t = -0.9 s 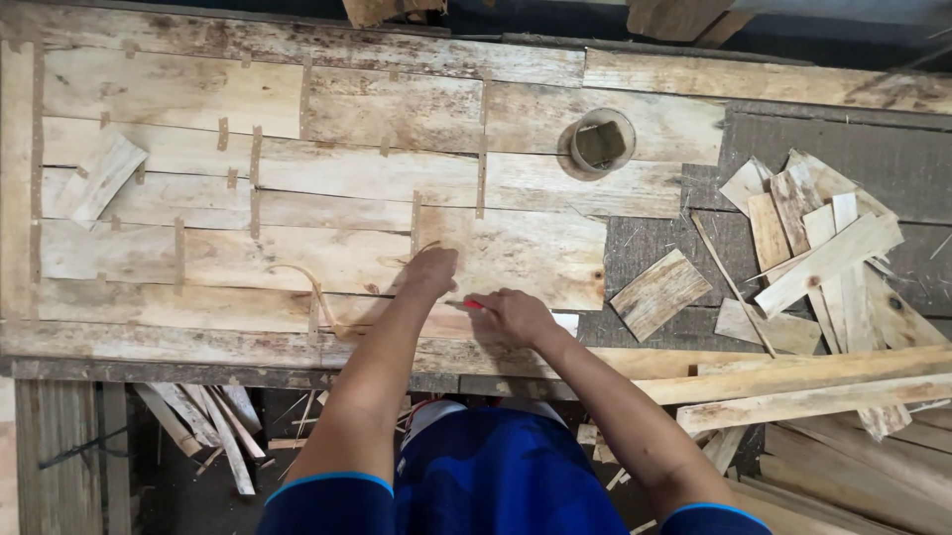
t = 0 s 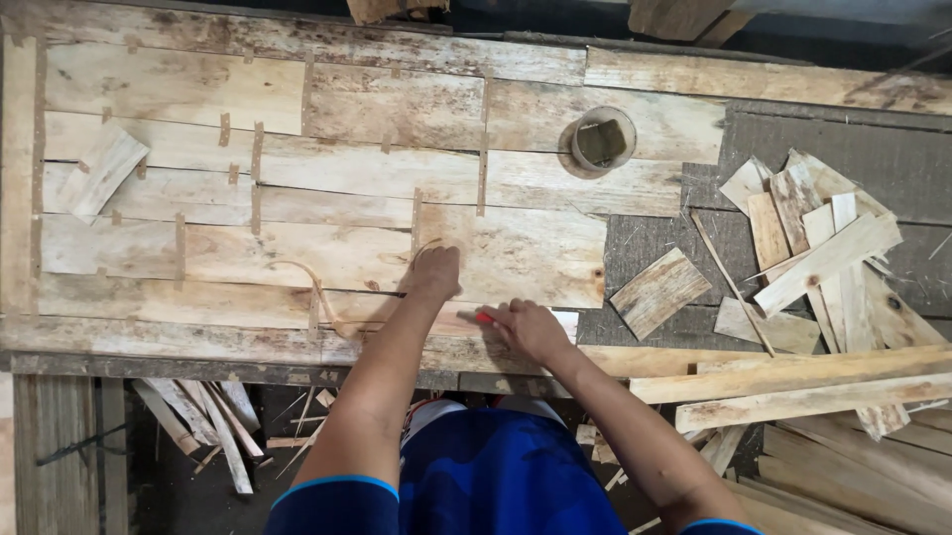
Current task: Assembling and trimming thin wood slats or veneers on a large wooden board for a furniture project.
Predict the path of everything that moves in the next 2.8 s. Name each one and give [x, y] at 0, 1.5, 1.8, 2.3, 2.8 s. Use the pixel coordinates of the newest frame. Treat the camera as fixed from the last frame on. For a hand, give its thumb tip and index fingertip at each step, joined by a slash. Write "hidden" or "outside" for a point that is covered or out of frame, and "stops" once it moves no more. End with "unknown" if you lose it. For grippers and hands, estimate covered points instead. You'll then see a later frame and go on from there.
red utility knife: [483, 317] [509, 318] [505, 308] stops
right hand: [497, 324]/[483, 305] [521, 330]/[512, 309] [517, 317]/[511, 298] stops

